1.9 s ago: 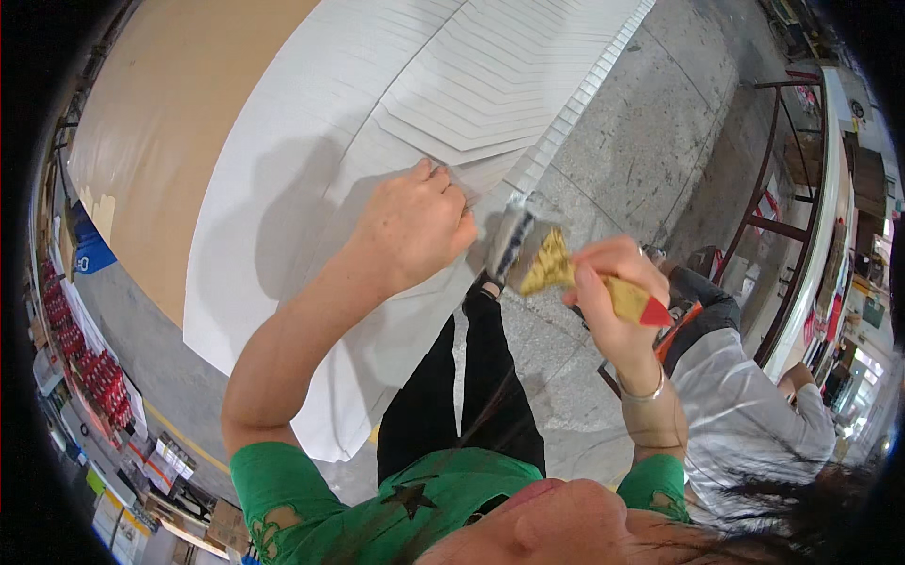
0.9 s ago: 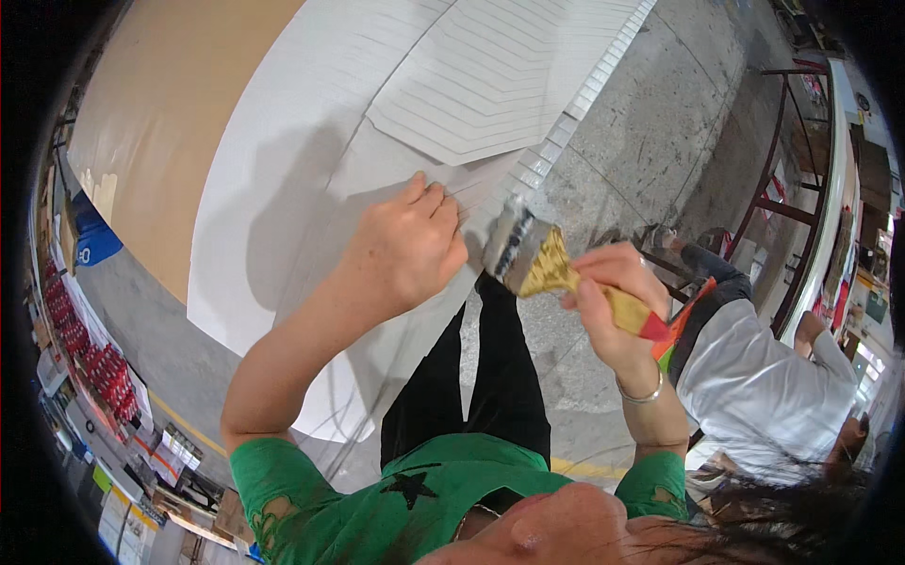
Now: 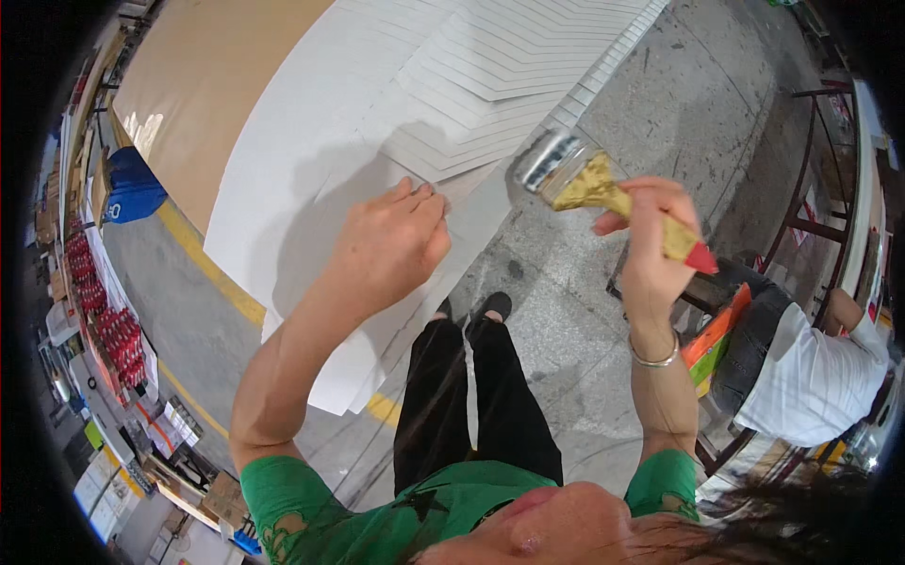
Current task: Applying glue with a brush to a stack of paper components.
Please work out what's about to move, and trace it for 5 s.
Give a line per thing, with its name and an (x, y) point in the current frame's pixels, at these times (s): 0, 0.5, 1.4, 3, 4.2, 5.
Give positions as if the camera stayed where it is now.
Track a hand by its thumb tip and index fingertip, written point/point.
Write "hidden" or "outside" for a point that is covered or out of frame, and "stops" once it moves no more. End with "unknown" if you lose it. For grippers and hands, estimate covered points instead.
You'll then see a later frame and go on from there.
yellow glue brush with red tip: (594, 185) (567, 259) (499, 338) (418, 400) (406, 431) (409, 470)
left hand: (433, 225)/(436, 200) (439, 214)/(441, 196) (414, 263)/(409, 251) (355, 348)/(347, 341) (344, 385)/(336, 365) (351, 393)/(352, 375)
right hand: (634, 208)/(635, 205) (593, 267)/(593, 264) (536, 334)/(538, 334) (445, 409)/(448, 410) (428, 455)/(429, 448) (429, 489)/(434, 483)

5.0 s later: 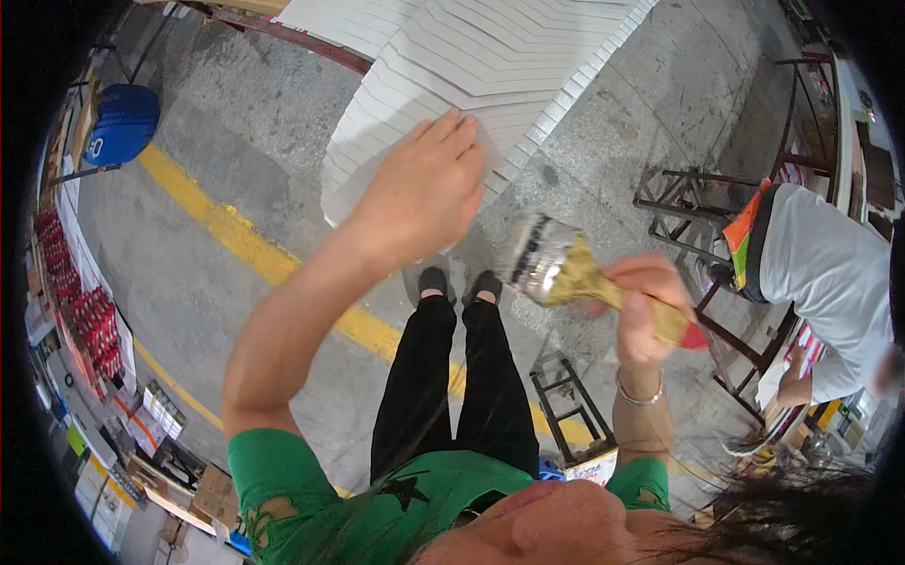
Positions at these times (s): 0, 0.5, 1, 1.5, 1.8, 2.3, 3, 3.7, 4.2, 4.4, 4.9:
yellow glue brush with red tip: (580, 275) (689, 270) (637, 225) (576, 208) (553, 227) (575, 217) (533, 290) (482, 348) (458, 382) (484, 342) (442, 409)
fanned stack of white paper pieces: (474, 78) (436, 98) (405, 176) (416, 193) (410, 197) (408, 202) (413, 201) (408, 205) hidden hidden hidden
left hand: (469, 187)/(476, 157) (499, 171)/(469, 168) (366, 334)/(354, 317) (331, 327)/(337, 304) (330, 327)/(337, 304) (324, 334)/(334, 313) (328, 325)/(342, 303) (327, 340)/(345, 320) unknown
right hand: (622, 290)/(622, 283) (748, 292)/(725, 282) (706, 238)/(686, 234) (646, 215)/(631, 213) (618, 239)/(607, 239) (627, 230)/(616, 235) (592, 287)/(581, 289) (544, 340)/(537, 341) (512, 389)/(511, 387) (553, 357)/(539, 360) (493, 414)/(488, 421)

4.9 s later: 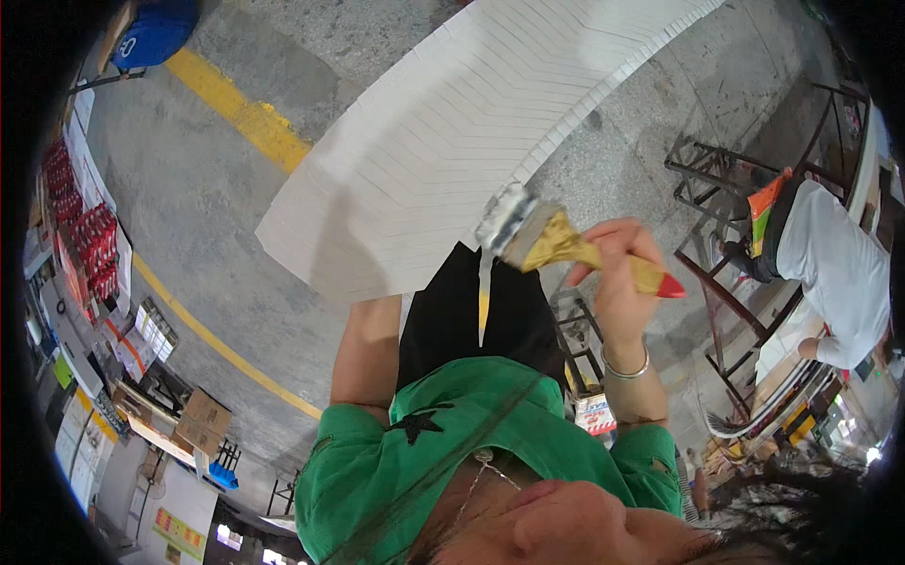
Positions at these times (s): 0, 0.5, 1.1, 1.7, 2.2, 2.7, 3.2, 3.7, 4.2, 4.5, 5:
yellow glue brush with red tip: (561, 242) (535, 273) (535, 300) (661, 208) (815, 163) (838, 86) hidden hidden hidden hidden hidden
right hand: (612, 247)/(605, 254) (588, 272)/(583, 279) (573, 289)/(569, 297) (698, 211)/(688, 220) (843, 186)/(832, 179) (856, 102)/(849, 99) unknown

